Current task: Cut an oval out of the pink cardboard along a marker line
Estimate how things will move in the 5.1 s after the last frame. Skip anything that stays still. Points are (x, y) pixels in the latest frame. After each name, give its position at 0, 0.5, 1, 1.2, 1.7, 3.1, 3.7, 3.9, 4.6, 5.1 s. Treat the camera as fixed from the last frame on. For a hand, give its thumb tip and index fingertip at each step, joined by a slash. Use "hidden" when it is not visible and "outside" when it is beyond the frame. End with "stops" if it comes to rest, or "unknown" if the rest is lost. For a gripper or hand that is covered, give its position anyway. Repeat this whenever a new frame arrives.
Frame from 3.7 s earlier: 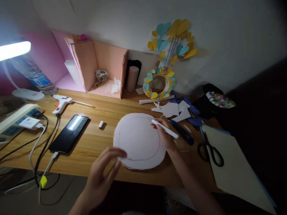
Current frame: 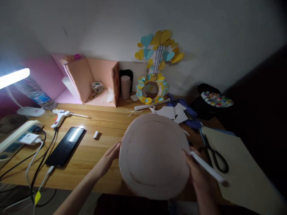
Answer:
pink cardboard oval: (155, 156) (140, 155) stops
white marker: (208, 168) (186, 146) (153, 123) (151, 124) (151, 126) (145, 130) (139, 136) (138, 138) (136, 140) (137, 141)
left hand: (120, 142)/(127, 141) (117, 161)/(121, 152) (134, 185)/(141, 176) (136, 184)/(142, 176) (136, 185)/(141, 177) (135, 184)/(141, 178) stops
right hand: (187, 152)/(188, 148) (171, 135)/(166, 132) (139, 122)/(144, 124) (139, 122)/(144, 126) (140, 123)/(145, 128) (131, 129)/(137, 131) (126, 135)/(131, 136) (124, 139)/(130, 138) (122, 149)/(127, 144) (123, 150)/(127, 144)

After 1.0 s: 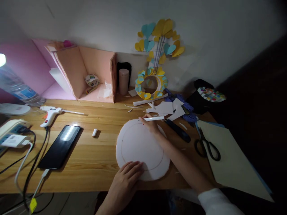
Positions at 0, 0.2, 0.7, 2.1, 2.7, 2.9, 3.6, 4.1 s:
white marker: (154, 119) (152, 120) (152, 121) (146, 126) (141, 132) (140, 134) (138, 137) (139, 137)
right hand: (140, 118)/(144, 120) (140, 118)/(145, 122) (140, 119)/(146, 123) (132, 125)/(138, 127) (127, 132)/(133, 133) (125, 136)/(131, 135) (124, 146)/(129, 141) (125, 147)/(128, 141)

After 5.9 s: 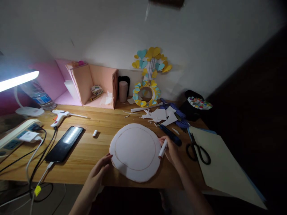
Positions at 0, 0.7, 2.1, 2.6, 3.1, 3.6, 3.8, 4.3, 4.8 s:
white marker: (163, 148) (147, 132) (133, 140) (132, 140) (131, 141) (131, 141) (131, 141) (131, 141) (171, 145)
left hand: (108, 163)/(112, 157) (114, 169)/(121, 164) (117, 172)/(124, 168) (116, 173)/(124, 168) (116, 173)/(125, 168) (116, 173)/(125, 168) (116, 173)/(124, 168) (117, 173)/(124, 169) (113, 165)/(120, 162)
right hand: (160, 141)/(160, 141) (137, 129)/(134, 130) (122, 136)/(124, 137) (121, 138)/(123, 139) (120, 141)/(122, 143) (120, 144)/(122, 145) (119, 145)/(121, 146) (120, 148)/(124, 148) (152, 133)/(150, 132)

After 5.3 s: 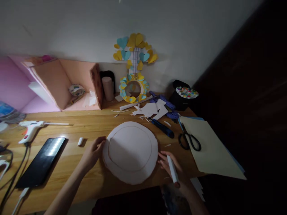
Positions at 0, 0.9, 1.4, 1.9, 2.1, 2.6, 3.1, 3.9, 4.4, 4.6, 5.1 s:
white marker: (173, 170) (126, 139) (126, 139) (127, 139) (127, 138) (128, 137) (129, 136) (130, 136) (132, 134) (132, 133) (135, 131)
left hand: (105, 141)/(106, 139) (109, 174)/(116, 168) stops
right hand: (163, 159)/(161, 153) (115, 143)/(120, 143) (116, 142)/(122, 143) (116, 140)/(122, 142) (116, 139)/(123, 141) (118, 138)/(123, 141) (119, 136)/(124, 139) (120, 134)/(125, 137) (122, 132)/(126, 135) (123, 131)/(127, 134) (125, 129)/(129, 131)

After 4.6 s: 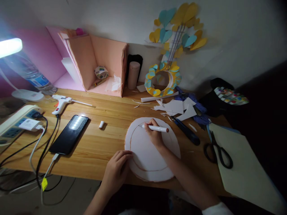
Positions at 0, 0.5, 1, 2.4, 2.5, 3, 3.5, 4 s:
white marker: (156, 128) (158, 127) (181, 122) (180, 139) (182, 137) (145, 133) (144, 137) (145, 137)
left hand: (128, 161)/(134, 158) (129, 161)/(135, 158) (128, 162)/(135, 159) (120, 167)/(125, 161) (119, 170)/(125, 162) (120, 164)/(128, 155) stops
right hand: (145, 124)/(149, 127) (148, 121)/(152, 125) (169, 113)/(170, 116) (173, 135)/(174, 131) (173, 131)/(174, 125) (135, 132)/(132, 132) (132, 137)/(136, 139) (132, 135)/(136, 138)

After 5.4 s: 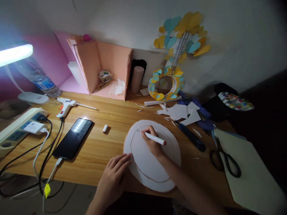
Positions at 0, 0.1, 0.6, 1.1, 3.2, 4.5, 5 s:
pink cardboard oval: (152, 155) (152, 156) (152, 155) (152, 155) (156, 156) (152, 159) (161, 157)
white marker: (153, 137) (153, 138) (155, 137) (155, 137) (213, 196) hidden (182, 138)
left hand: (124, 170)/(133, 162) (124, 170)/(133, 161) (124, 169)/(133, 161) (125, 169)/(133, 161) (134, 140)/(132, 136) (125, 145)/(126, 139) (144, 199)/(149, 194)
right hand: (142, 132)/(145, 134) (142, 132)/(145, 134) (144, 131)/(146, 133) (144, 131)/(147, 133) (196, 179)/(197, 171) unknown

